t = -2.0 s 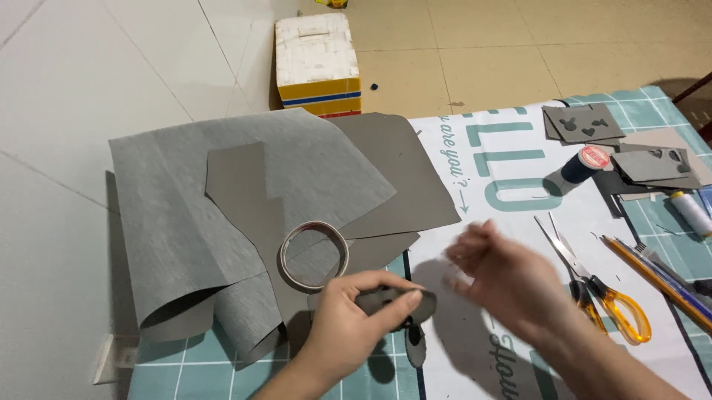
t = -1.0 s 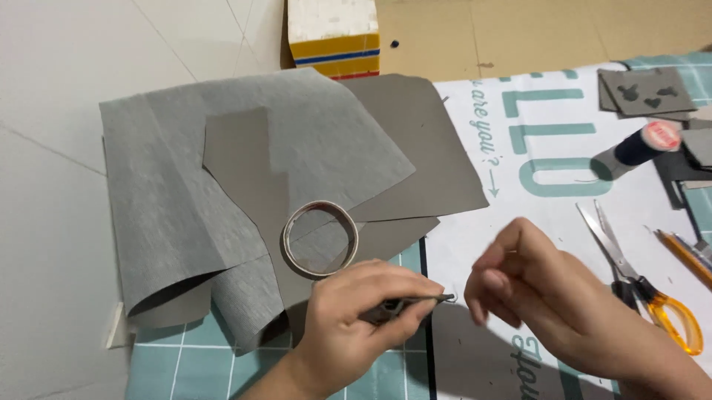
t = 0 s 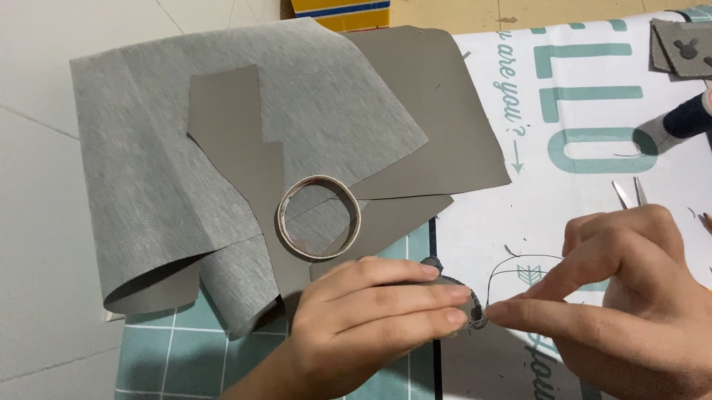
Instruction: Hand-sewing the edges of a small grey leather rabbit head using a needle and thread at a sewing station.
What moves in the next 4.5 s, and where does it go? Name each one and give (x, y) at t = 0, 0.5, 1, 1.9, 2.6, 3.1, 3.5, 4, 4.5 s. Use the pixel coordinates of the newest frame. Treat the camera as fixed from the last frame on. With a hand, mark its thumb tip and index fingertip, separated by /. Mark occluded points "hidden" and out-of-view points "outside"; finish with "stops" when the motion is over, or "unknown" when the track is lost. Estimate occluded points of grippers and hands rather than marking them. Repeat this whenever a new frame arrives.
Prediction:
grey leather rabbit head: (443, 298) (441, 302) (425, 324) (409, 311) (418, 311) (407, 306) (414, 309) (405, 292) (407, 282)
sewing needle with dark thread: (478, 320) (477, 321) (470, 316) (449, 285) (454, 289) (444, 279) (447, 284) (435, 262) hidden
left hand: (440, 322)/(458, 313) (444, 321)/(458, 315) (450, 319)/(455, 316) (434, 289)/(434, 287) (443, 289)/(438, 294) (433, 283)/(429, 282) (440, 288)/(435, 291) (428, 268)/(421, 273) (428, 260)/(423, 264)
right hand: (513, 284)/(490, 300) (520, 283)/(490, 301) (487, 298)/(480, 309) (470, 295)/(453, 291) (468, 283)/(461, 295) (460, 283)/(450, 283) (463, 289)/(455, 297) (452, 267)/(439, 265) (434, 263)/(430, 263)

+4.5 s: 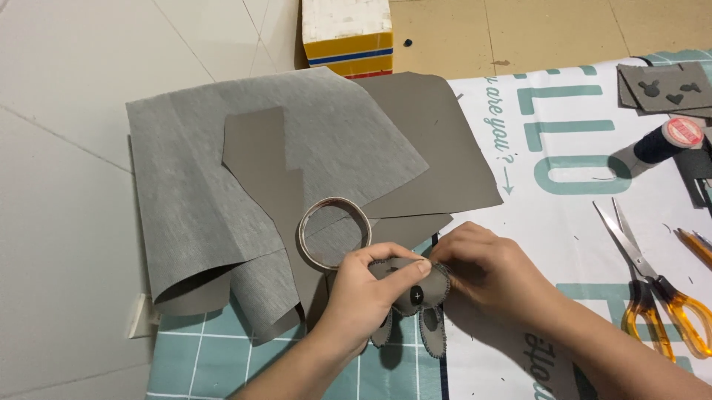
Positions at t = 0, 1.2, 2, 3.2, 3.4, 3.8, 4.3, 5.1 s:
grey leather rabbit head: (411, 284) (412, 288) (408, 284) (421, 307) (418, 303) (418, 307) (415, 305) (427, 323)
sewing needle with dark thread: hidden (437, 268) (432, 265) (442, 287) (451, 278) (451, 277) (438, 281) (511, 196)
left hand: (428, 264)/(424, 269) (429, 270)/(422, 276) (428, 267)/(421, 272) (443, 289)/(432, 294) (436, 283)/(422, 278) (446, 290)/(430, 295) (435, 285)/(431, 292) (454, 306)/(451, 306)
right hand: (433, 269)/(430, 270) (437, 272)/(433, 270) (440, 264)/(437, 267) (447, 288)/(445, 291) (443, 283)/(446, 289) (459, 270)/(465, 278) (445, 283)/(447, 289) (514, 216)/(527, 208)

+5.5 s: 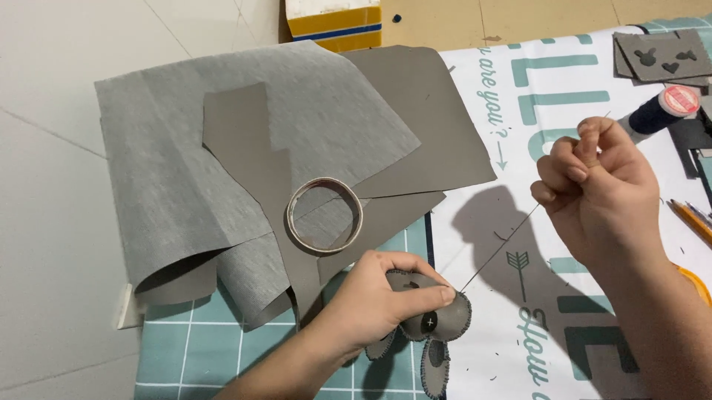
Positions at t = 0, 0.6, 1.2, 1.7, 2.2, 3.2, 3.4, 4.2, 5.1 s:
grey leather rabbit head: (426, 308) (432, 314) (431, 309) (421, 283) (424, 267) (427, 280) (427, 277) (429, 272) (425, 270)
sewing needle with dark thread: (599, 122) (649, 106) (602, 195) (532, 224) (469, 249) hidden hidden hidden hidden
left hand: (454, 294)/(447, 296) (459, 304)/(449, 303) (454, 301)/(447, 298) (448, 276)/(447, 270) (442, 264)/(441, 257) (448, 273)/(444, 276) (446, 264)/(444, 272) (452, 277)/(453, 256) (431, 248)/(439, 249)
right hand: (568, 153)/(588, 149) (621, 127)/(628, 144) (679, 112)/(666, 130) (456, 284)/(452, 282) (467, 261)/(461, 257) (458, 276)/(439, 271) (455, 273)/(439, 272) (467, 256)/(459, 257) (449, 251)/(448, 263)

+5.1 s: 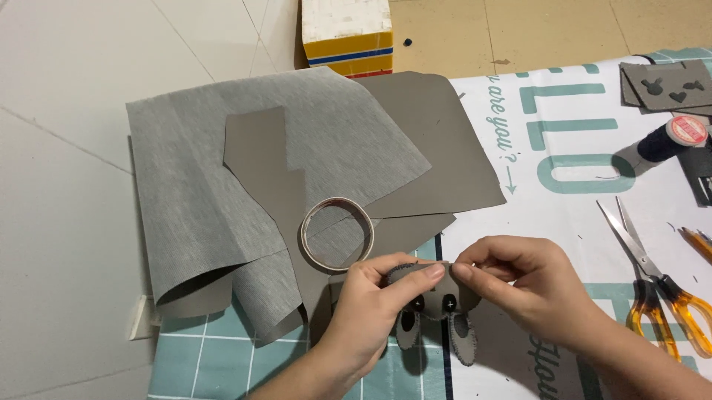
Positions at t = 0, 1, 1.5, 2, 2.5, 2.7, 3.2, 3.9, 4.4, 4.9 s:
grey leather rabbit head: (435, 290) (437, 289) (436, 296) (433, 306) (429, 301) (426, 299) (418, 282) (431, 306) (431, 299) (426, 295)
sewing needle with dark thread: hidden hidden hidden hidden hidden hidden (468, 288) (478, 287) (488, 286) (554, 238)
left hand: (442, 269)/(449, 269) (427, 258)/(433, 271) (436, 272)/(435, 273) (435, 282)/(431, 287) (438, 278)/(429, 279) (438, 274)/(435, 277) (418, 255)/(418, 259) (445, 287)/(444, 291) (457, 296)/(457, 282) (441, 281)/(441, 283)
right hand: (459, 271)/(458, 284) (459, 268)/(457, 278) (453, 274)/(450, 282) (451, 281)/(456, 295) (453, 279)/(452, 286) (451, 277)/(451, 284) (456, 318)/(473, 314) (465, 290)/(460, 285) (474, 291)/(471, 287) (601, 188)/(560, 152)

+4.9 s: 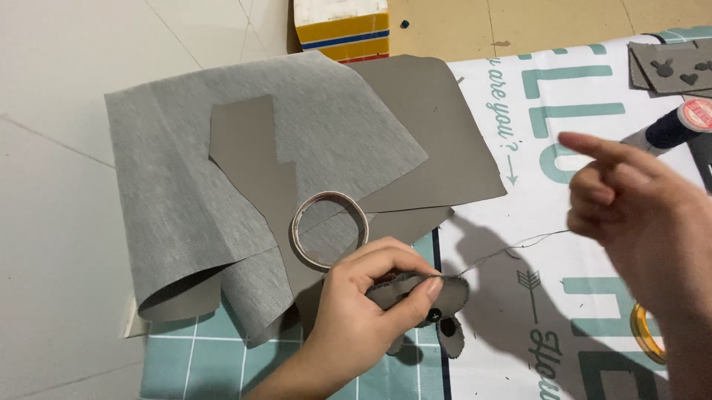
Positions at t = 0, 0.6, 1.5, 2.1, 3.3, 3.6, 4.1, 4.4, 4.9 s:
grey leather rabbit head: (419, 297) (446, 289) (449, 289) (438, 326) (422, 300) (432, 312) (433, 315) (441, 330) (455, 353)
sewing needle with dark thread: (556, 232) (509, 303) (485, 307) (477, 316) (448, 269) (453, 288) (458, 292) (535, 226) (606, 173)
left hand: (435, 283)/(435, 284) (445, 296)/(456, 295) (453, 305)/(458, 304) (457, 315)/(458, 317) (440, 274)/(434, 281) (453, 288)/(443, 293) (455, 295)/(446, 295) (462, 312)/(458, 312) (476, 337)/(472, 338)
right hand: (608, 179)/(563, 140) (537, 249)/(520, 279) (531, 264)/(498, 290) (499, 283)/(490, 303) (468, 273)/(453, 259) (464, 278)/(465, 287) (476, 276)/(477, 291) (543, 210)/(548, 215) (587, 199)/(609, 171)

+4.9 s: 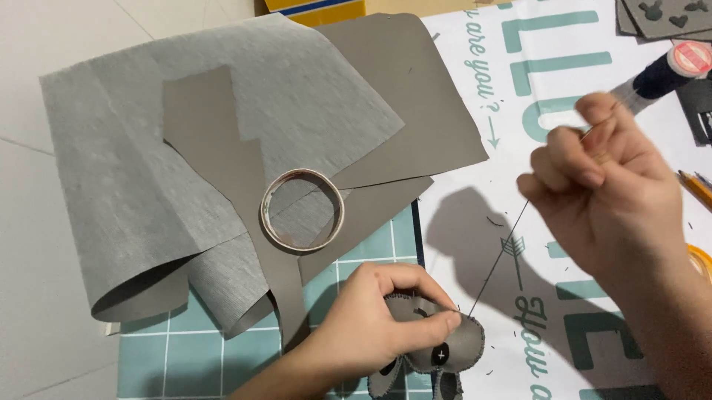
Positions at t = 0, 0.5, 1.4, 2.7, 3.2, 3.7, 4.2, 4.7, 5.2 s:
grey leather rabbit head: (434, 336) (416, 296) (416, 269) (409, 316) (390, 298) (399, 302) (394, 299) (403, 290) (403, 292)
sewing needle with dark thread: (590, 131) (553, 217) (461, 291) (446, 293) (430, 266) (430, 271) (425, 268) (415, 268) (419, 271)
left hand: (455, 317)/(451, 318) (439, 293)/(440, 291) (405, 323)/(429, 288) (427, 297)/(429, 296) (413, 271)/(407, 276) (422, 274)/(417, 279) (417, 271)/(413, 275) (422, 264)/(413, 269) (421, 266)/(416, 271)
right hand: (570, 162)/(593, 128) (589, 158)/(575, 150) (513, 246)/(472, 267) (459, 269)/(453, 289) (450, 262)/(437, 266) (443, 258)/(441, 274) (437, 263)/(432, 272) (429, 275)/(417, 268) (428, 271)/(427, 276)

